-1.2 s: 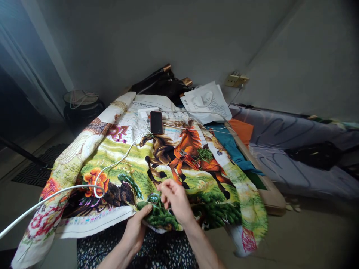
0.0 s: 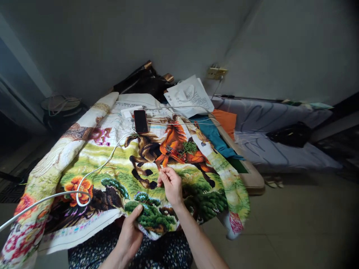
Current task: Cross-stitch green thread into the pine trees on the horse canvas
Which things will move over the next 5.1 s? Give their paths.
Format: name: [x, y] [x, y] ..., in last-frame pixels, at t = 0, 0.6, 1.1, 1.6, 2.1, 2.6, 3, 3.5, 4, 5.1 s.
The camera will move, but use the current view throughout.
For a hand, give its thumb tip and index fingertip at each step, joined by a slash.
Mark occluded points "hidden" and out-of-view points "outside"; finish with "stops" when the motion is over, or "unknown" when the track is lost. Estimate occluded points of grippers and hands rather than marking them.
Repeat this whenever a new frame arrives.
needle with green thread: [160, 169] [146, 207] [145, 206] [143, 210] [143, 210] [144, 209] [143, 208] [143, 198] [168, 191] [145, 208]
right hand: [161, 171]/[160, 174] [148, 210]/[143, 212] [148, 209]/[142, 212] [144, 211]/[144, 217] [145, 211]/[143, 216] [145, 209]/[143, 215] [143, 209]/[143, 214] [144, 201]/[141, 205] [177, 184]/[177, 189] [146, 209]/[144, 215]

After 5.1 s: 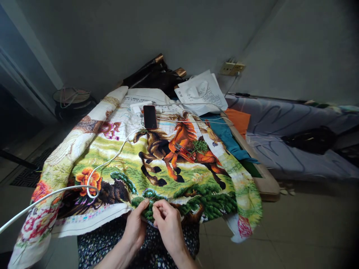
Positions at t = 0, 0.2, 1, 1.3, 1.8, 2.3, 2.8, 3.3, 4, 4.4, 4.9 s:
needle with green thread: [153, 204] [152, 205] [152, 205] [152, 204] [152, 193] [167, 199] [154, 203] [153, 203] [152, 206] [152, 205] [151, 193]
right hand: [154, 206]/[151, 211] [153, 207]/[152, 212] [154, 205]/[151, 210] [153, 205]/[151, 211] [154, 193]/[152, 199] [167, 196]/[166, 203] [157, 206]/[150, 206] [154, 204]/[151, 210] [154, 207]/[151, 212] [154, 204]/[151, 211] [151, 195]/[150, 192]

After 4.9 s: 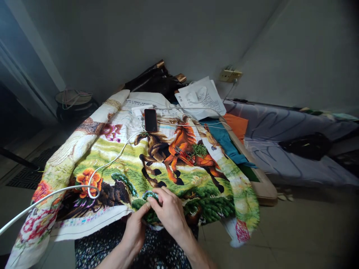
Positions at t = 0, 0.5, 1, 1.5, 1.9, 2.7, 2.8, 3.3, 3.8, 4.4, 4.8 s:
needle with green thread: [151, 195] [160, 201] [151, 199] [189, 180] [161, 203] [154, 205] stops
right hand: [151, 197]/[151, 194] [162, 202]/[164, 210] [153, 199]/[151, 202] [199, 175]/[195, 182] [162, 200]/[161, 207] [156, 208]/[152, 211] [155, 208]/[152, 213] [154, 209]/[152, 215] [154, 207]/[152, 212] stops

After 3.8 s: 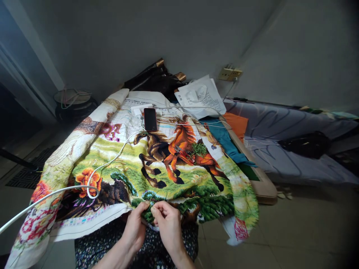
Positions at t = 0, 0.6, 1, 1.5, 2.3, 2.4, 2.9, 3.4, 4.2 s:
needle with green thread: [152, 206] [153, 206] [153, 205] [153, 203] [194, 182] [186, 186] [153, 205] stops
right hand: [154, 206]/[151, 212] [155, 208]/[152, 212] [155, 207]/[151, 211] [153, 203]/[155, 205] [201, 179]/[199, 184] [194, 184]/[193, 189] [156, 206]/[149, 209] [154, 206]/[150, 210] [154, 209]/[151, 214]

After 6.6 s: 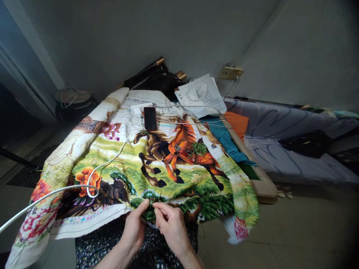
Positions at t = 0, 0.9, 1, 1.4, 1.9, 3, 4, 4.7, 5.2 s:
needle with green thread: [153, 204] [152, 207] [152, 207] [150, 205] [153, 198] [154, 195] [172, 180] [175, 193] [153, 203]
right hand: [156, 207]/[148, 208] [152, 209]/[150, 213] [152, 209]/[150, 213] [152, 206]/[150, 212] [156, 198]/[155, 194] [156, 196]/[153, 196] [176, 177]/[173, 183] [176, 190]/[174, 196] [156, 206]/[148, 209]

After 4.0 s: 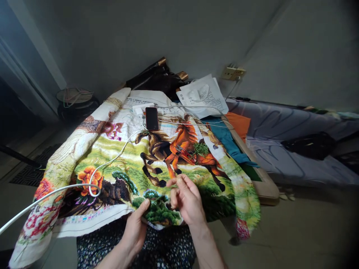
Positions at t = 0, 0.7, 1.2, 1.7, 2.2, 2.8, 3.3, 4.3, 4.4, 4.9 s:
needle with green thread: [173, 180] [177, 194] [154, 203] [153, 205] [152, 207] [151, 199] [191, 188] [153, 204] [152, 205] [151, 206]
left hand: [149, 198]/[151, 196] [150, 199]/[151, 198] [149, 200]/[150, 200] [149, 200]/[149, 201] [149, 199]/[148, 200] [148, 199]/[149, 199] [148, 199]/[149, 195] [148, 200]/[149, 200] [148, 199]/[149, 203] [150, 198]/[148, 199]
right hand: [178, 177]/[175, 184] [177, 191]/[175, 196] [157, 206]/[150, 209] [154, 207]/[152, 213] [153, 209]/[151, 213] [154, 201]/[149, 202] [201, 183]/[198, 196] [154, 205]/[151, 211] [152, 206]/[152, 213] [152, 208]/[150, 215]

